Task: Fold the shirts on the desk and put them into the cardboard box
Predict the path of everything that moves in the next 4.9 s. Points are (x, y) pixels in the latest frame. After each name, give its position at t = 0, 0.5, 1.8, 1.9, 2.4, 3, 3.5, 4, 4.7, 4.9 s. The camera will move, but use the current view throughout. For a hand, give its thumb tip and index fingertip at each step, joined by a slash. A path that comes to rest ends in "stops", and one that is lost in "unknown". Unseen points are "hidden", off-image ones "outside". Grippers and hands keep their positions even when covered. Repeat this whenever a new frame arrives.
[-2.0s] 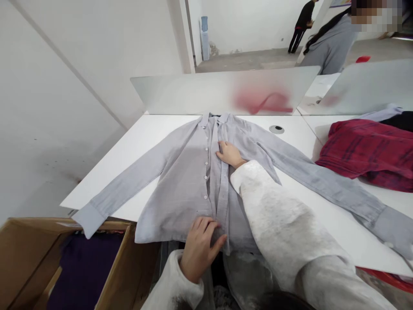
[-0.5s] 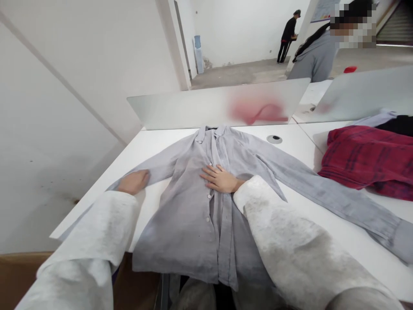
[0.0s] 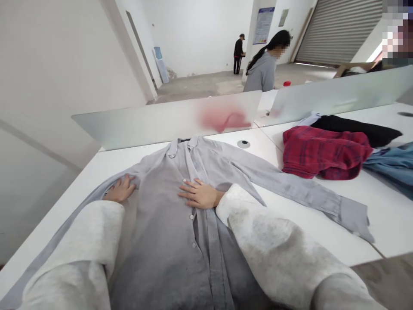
light gray button-up shirt: (192, 211) (193, 214) (192, 209) (191, 212) (190, 213) (195, 205) (196, 202) (204, 214) (206, 214) (203, 210)
left hand: (133, 184)/(132, 178) (186, 176)/(186, 175) (189, 190)/(188, 186) (189, 192)/(188, 192) (189, 202)/(188, 205) (176, 179)/(180, 176) (167, 182)/(166, 174) (201, 200)/(203, 187) (210, 183)/(213, 188) (206, 183)/(210, 181)
right hand: (187, 206)/(179, 195) (194, 177)/(188, 177) (181, 151)/(185, 153) (179, 153)/(183, 155) (181, 152)/(181, 150) (207, 162)/(205, 162) (297, 282)/(300, 284) (319, 289)/(322, 282) (321, 271)/(313, 254) (314, 267)/(310, 246)

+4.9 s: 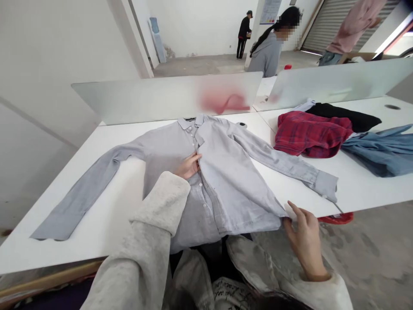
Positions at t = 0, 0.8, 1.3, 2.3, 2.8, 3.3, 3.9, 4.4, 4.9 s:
light gray button-up shirt: (201, 177) (203, 170) (203, 172) (199, 175) (200, 172) (199, 169) (198, 170) (199, 168) (200, 166)
left hand: (204, 154)/(208, 154) (205, 202)/(206, 201) (209, 165)/(211, 162) (203, 156)/(202, 157) (199, 123)/(201, 128) (195, 133)/(196, 125) (186, 131)/(189, 127) (188, 126)/(189, 126) (196, 120)/(194, 124)
right hand: (287, 217)/(286, 203) (231, 226)/(224, 222) (228, 238)/(220, 233) (267, 213)/(264, 198) (281, 209)/(273, 199) stops

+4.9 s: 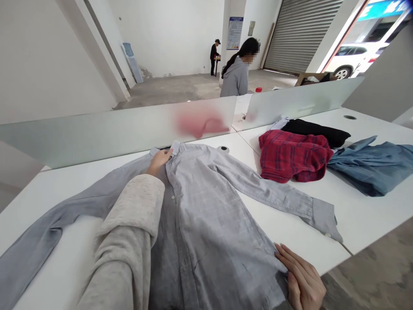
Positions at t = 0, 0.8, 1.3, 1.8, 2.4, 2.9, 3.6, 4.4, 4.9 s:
light gray button-up shirt: (179, 215) (180, 229) (184, 228) (176, 228) (177, 228) (178, 227) (180, 229) (187, 215) (188, 213)
left hand: (173, 151)/(172, 155) (177, 195)/(174, 200) (177, 185)/(177, 189) (168, 193)/(163, 184) (186, 199)/(182, 184) (189, 202)/(182, 185) (176, 195)/(178, 186) (178, 198)/(182, 194) (177, 197)/(182, 197)
right hand: (290, 273)/(276, 256) outside/(235, 291) outside outside (296, 289)/(298, 287) (312, 300)/(309, 299) (187, 163)/(182, 164) (172, 156)/(172, 156) (168, 155)/(170, 154)

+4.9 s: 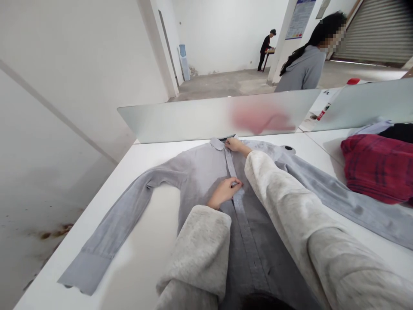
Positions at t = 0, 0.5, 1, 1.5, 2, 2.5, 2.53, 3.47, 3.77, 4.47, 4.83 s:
light gray button-up shirt: (239, 205) (239, 207) (239, 205) (234, 206) (239, 212) (245, 221) (245, 222) (243, 224) (240, 222) (253, 240) (243, 226)
left hand: (241, 185)/(243, 186) (242, 188)/(243, 189) (244, 189)/(245, 192) (246, 189)/(243, 190) (250, 211)/(250, 208) outside outside (291, 293)/(283, 258) (290, 292)/(282, 257) (289, 292)/(284, 259) (261, 273)/(249, 240)
right hand: (225, 145)/(225, 145) (226, 148)/(224, 143) (227, 158)/(225, 150) (235, 180)/(228, 170) (233, 180)/(228, 169) unknown

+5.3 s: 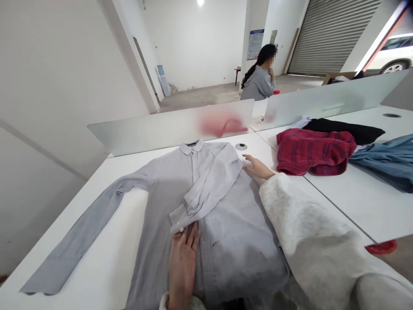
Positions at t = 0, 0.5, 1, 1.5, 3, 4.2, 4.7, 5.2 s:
light gray button-up shirt: (200, 208) (195, 207) (207, 208) (203, 199) (197, 198) (201, 208) stops
right hand: (246, 166)/(242, 156) (242, 165)/(239, 161) (243, 165)/(238, 160) (244, 166)/(240, 162) (231, 172)/(231, 162) unknown

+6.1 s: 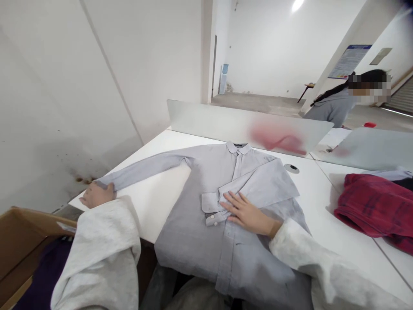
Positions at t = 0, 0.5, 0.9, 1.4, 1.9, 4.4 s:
right hand: (230, 216)/(222, 200) (227, 219)/(219, 205) (227, 219)/(218, 204) (248, 186)/(246, 176) (246, 189)/(237, 187) (247, 200)/(243, 186)

